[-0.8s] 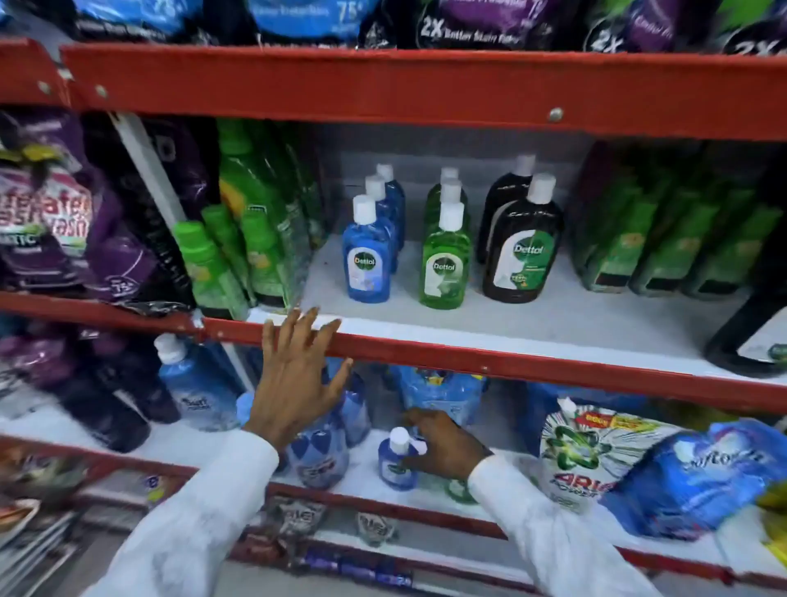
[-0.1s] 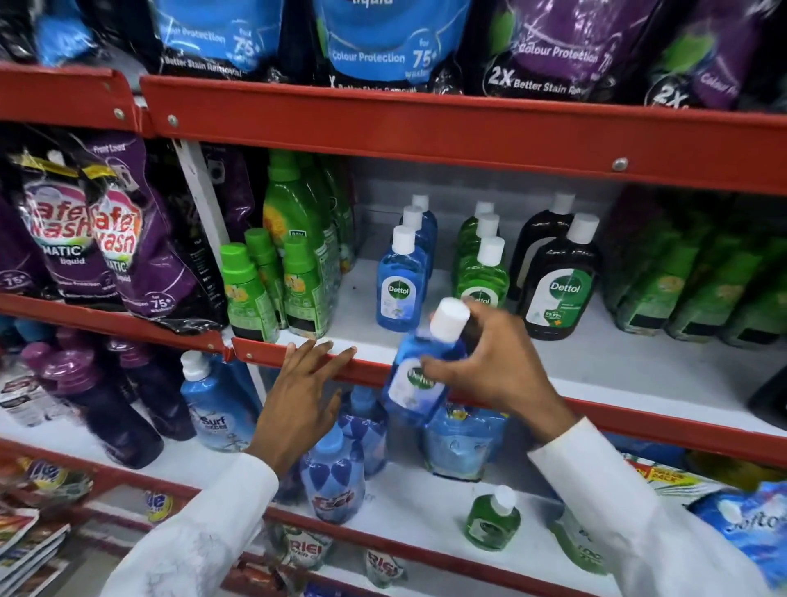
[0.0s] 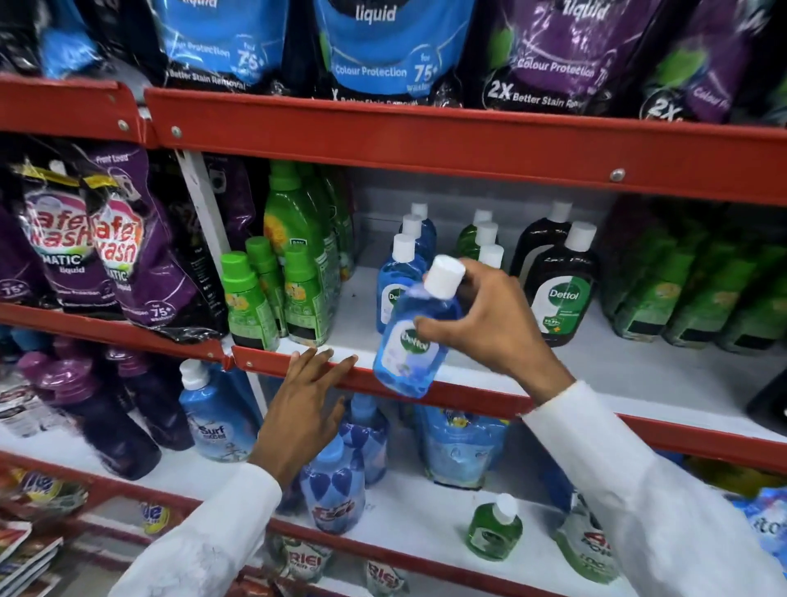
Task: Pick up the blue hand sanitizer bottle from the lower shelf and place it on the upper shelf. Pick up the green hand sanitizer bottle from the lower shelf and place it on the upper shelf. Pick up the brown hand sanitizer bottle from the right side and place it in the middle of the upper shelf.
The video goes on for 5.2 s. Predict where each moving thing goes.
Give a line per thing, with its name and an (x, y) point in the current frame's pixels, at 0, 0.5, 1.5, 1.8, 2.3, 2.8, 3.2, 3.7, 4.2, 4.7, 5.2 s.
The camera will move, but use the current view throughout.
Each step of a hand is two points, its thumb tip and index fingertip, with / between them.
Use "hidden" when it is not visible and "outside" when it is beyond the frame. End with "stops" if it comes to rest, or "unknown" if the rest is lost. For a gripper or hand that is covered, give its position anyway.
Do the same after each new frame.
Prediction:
blue Dettol bottle: (416, 335) (380, 316) stops
green Dettol bottle: (494, 529) (494, 529) (498, 525) (519, 457) (478, 331) stops
large brown Dettol bottle: (772, 404) (772, 404) (772, 404) (772, 404) (772, 404) (772, 404) (772, 404) outside (622, 330) (595, 332) (592, 334)
left hand: (339, 402)/(351, 356) (333, 400)/(350, 348) (425, 407)/(431, 373) (412, 413)/(432, 374) (409, 412)/(432, 374) (480, 423)/(478, 388) (539, 430)/(537, 397) (551, 436)/(552, 401) (539, 435)/(546, 399) (553, 375)/(539, 342) (546, 367)/(534, 353)
right hand: (415, 331)/(428, 291) (373, 308)/(385, 280) (504, 537)/(499, 509) (525, 473)/(524, 426) (473, 320)/(480, 289) (496, 339)/(528, 279) (742, 385)/outside (775, 376)/outside (546, 349)/(613, 330) (574, 383)/(590, 344) (584, 382)/(596, 352)

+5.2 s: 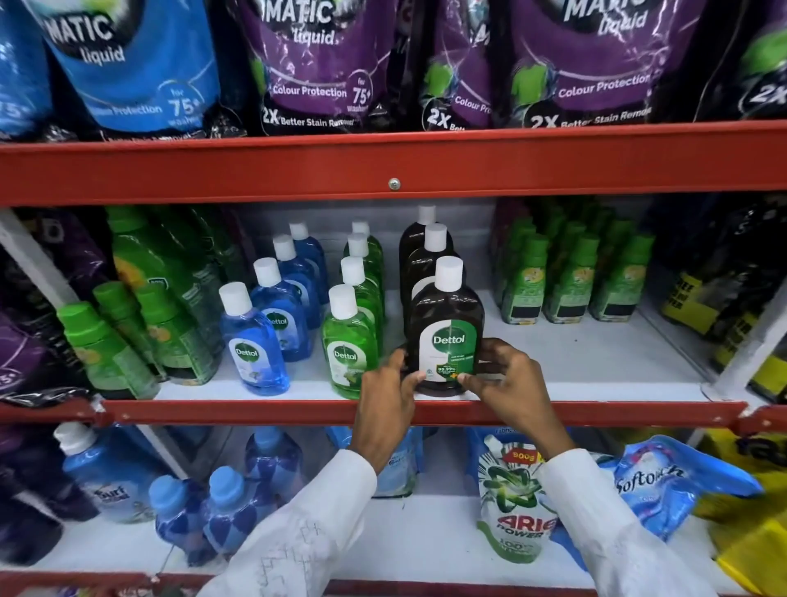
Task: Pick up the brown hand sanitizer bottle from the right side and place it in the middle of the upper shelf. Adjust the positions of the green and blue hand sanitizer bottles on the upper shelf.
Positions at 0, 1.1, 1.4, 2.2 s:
left hand: (421, 370)/(412, 357) (349, 376)/(339, 352) (348, 373)/(340, 349) (250, 373)/(242, 349)
right hand: (459, 377)/(469, 346) (373, 370)/(374, 349) (372, 372)/(373, 351) (270, 374)/(281, 348)

